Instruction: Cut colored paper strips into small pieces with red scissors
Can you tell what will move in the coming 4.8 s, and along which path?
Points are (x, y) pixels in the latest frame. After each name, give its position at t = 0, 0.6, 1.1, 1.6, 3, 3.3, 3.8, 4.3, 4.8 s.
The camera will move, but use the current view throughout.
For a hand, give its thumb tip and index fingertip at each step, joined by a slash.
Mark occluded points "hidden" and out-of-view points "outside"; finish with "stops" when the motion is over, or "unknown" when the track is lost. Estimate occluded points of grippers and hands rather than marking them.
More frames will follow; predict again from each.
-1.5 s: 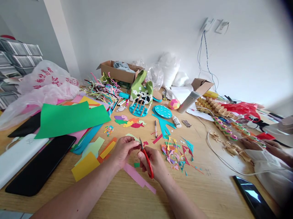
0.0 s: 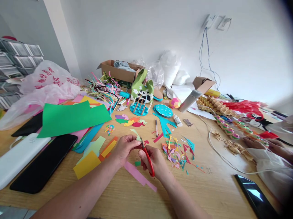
light green paper strip: (136, 134) (137, 134) (138, 133) (139, 133) (142, 133) (143, 133) (145, 135) (146, 135) (147, 137)

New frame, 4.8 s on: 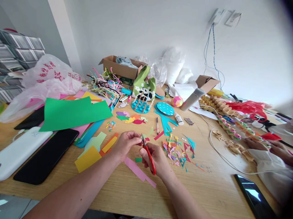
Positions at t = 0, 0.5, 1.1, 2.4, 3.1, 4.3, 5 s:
light green paper strip: (148, 134) (148, 136) (148, 139) (149, 144) stops

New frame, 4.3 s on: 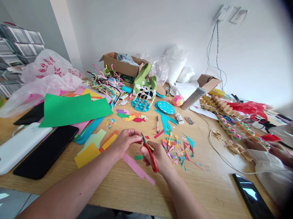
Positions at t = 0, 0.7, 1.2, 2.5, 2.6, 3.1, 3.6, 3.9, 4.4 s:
light green paper strip: (148, 145) (149, 144) (145, 141) (144, 140) stops

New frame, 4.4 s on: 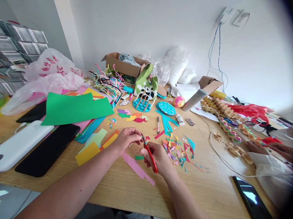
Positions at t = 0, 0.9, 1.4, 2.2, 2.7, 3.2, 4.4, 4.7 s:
red scissors: (149, 151) (149, 151) (149, 149) (157, 145) (157, 145) (152, 150) (161, 142) (161, 143)
light green paper strip: (143, 141) (142, 141) (142, 139) hidden hidden (150, 137) (145, 140) (146, 144)
left hand: (143, 138)/(141, 137) (142, 138)/(141, 137) (142, 137)/(140, 136) (136, 135)/(139, 137) (136, 135)/(138, 137) (141, 132)/(143, 134) (145, 139)/(144, 135) (147, 151)/(147, 145)
right hand: (137, 151)/(146, 155) (137, 151)/(146, 155) (138, 148)/(146, 153) (145, 142)/(154, 149) (145, 142)/(153, 149) (140, 150)/(153, 153) (148, 140)/(153, 141) (148, 140)/(153, 140)

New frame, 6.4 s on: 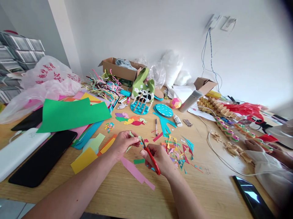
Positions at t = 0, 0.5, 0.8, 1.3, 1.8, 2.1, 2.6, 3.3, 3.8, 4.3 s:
left hand: (141, 139)/(138, 138) (142, 140)/(139, 139) (142, 141)/(140, 139) (143, 141)/(140, 140) (143, 142)/(140, 140) (143, 142)/(140, 141) (143, 143)/(140, 142) (143, 143)/(142, 142) stops

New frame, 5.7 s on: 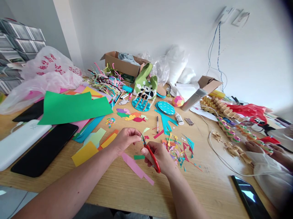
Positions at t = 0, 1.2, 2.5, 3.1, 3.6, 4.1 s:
light green paper strip: (145, 131) (149, 134) (146, 138) (147, 140) stops

